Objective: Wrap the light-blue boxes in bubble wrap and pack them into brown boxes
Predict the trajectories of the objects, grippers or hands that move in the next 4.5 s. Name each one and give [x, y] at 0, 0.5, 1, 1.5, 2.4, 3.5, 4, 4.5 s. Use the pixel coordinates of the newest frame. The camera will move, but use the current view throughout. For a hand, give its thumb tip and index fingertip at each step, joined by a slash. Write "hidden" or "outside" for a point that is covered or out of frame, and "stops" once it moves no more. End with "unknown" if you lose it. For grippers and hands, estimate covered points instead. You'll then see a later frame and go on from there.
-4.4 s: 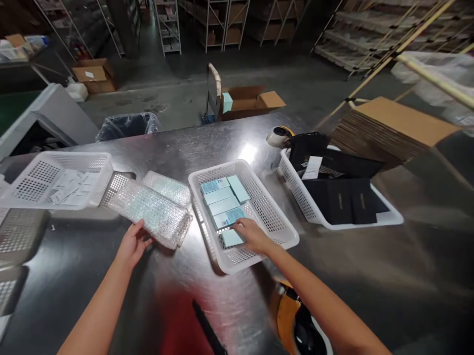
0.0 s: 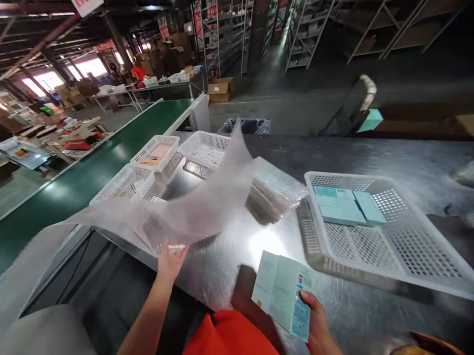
bunch of light-blue boxes: hidden hidden [264, 275] [213, 210] [213, 212] [214, 213] [210, 209] [207, 213]
long sheet of bubble wrap: [167, 217] [159, 261] [166, 255] [180, 250] hidden [190, 240] [189, 245] [174, 251]
left hand: [168, 236]/[178, 231] [191, 285]/[196, 291] [187, 258]/[184, 239] [187, 264]/[195, 242] unknown

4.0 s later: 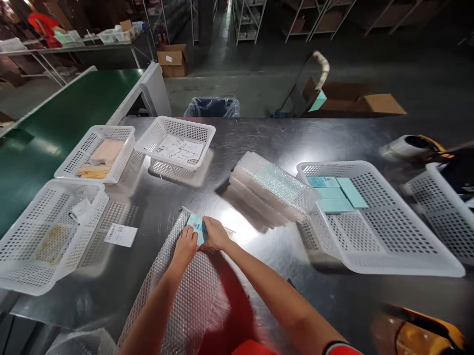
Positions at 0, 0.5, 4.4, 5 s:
bunch of light-blue boxes: [198, 229] [196, 239] [197, 247] [197, 246]
long sheet of bubble wrap: [181, 296] [161, 320] [156, 328] [155, 322]
right hand: [202, 247]/[201, 218] [197, 252]/[192, 236] [196, 263]/[200, 233] [200, 268]/[200, 234]

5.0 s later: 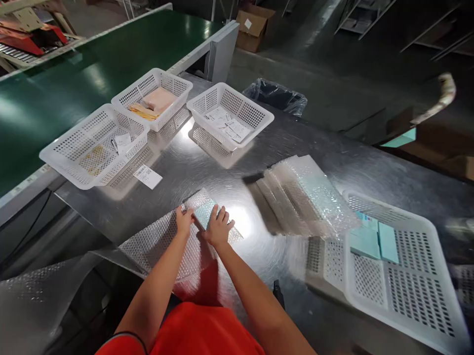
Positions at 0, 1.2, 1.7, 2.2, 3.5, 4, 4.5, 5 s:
bunch of light-blue boxes: [209, 215] [190, 227] [181, 233] [215, 213] [211, 220] [196, 229] [225, 209] [201, 221]
long sheet of bubble wrap: [156, 251] [138, 253] [133, 256] [146, 261] [138, 270] [127, 284] [114, 258] [107, 269]
right hand: [204, 233]/[215, 207] [194, 235]/[192, 227] [181, 247]/[192, 222] [209, 225]/[217, 206] [205, 229]/[215, 218] [190, 246]/[201, 221] [210, 222]/[220, 205] [193, 234]/[193, 219]

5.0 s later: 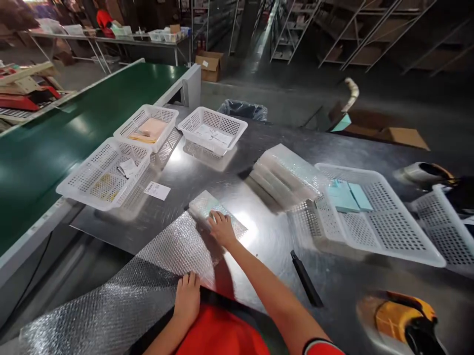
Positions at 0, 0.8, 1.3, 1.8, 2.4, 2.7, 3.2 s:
bunch of light-blue boxes: [217, 215] [228, 204] [206, 222] [211, 226] [214, 226] stops
long sheet of bubble wrap: [141, 281] [144, 271] [131, 278] [132, 285] [158, 261] [151, 271] [135, 278]
left hand: [195, 290]/[199, 275] [202, 270]/[205, 252] [200, 284]/[201, 266] [199, 278]/[199, 255] [189, 252]/[187, 235] [182, 256]/[175, 237] [182, 250]/[179, 227]
right hand: [212, 230]/[209, 216] [220, 215]/[234, 195] [197, 234]/[189, 226] [203, 237]/[205, 214] [214, 234]/[220, 216] [306, 281]/[313, 276] unknown

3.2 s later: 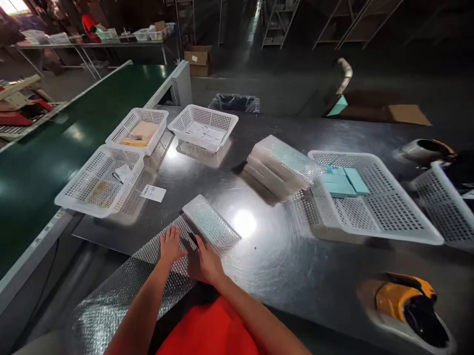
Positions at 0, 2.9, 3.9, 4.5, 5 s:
yellow tape dispenser: [409, 306] [409, 306] [409, 306] [403, 354] [276, 283]
bunch of light-blue boxes: [212, 223] [233, 237] [255, 263] [253, 261] [240, 269]
long sheet of bubble wrap: [137, 281] [160, 240] stops
left hand: [182, 250]/[178, 228] [233, 235]/[238, 226] [241, 262]/[257, 258] [238, 259]/[250, 255] [245, 265]/[252, 259]

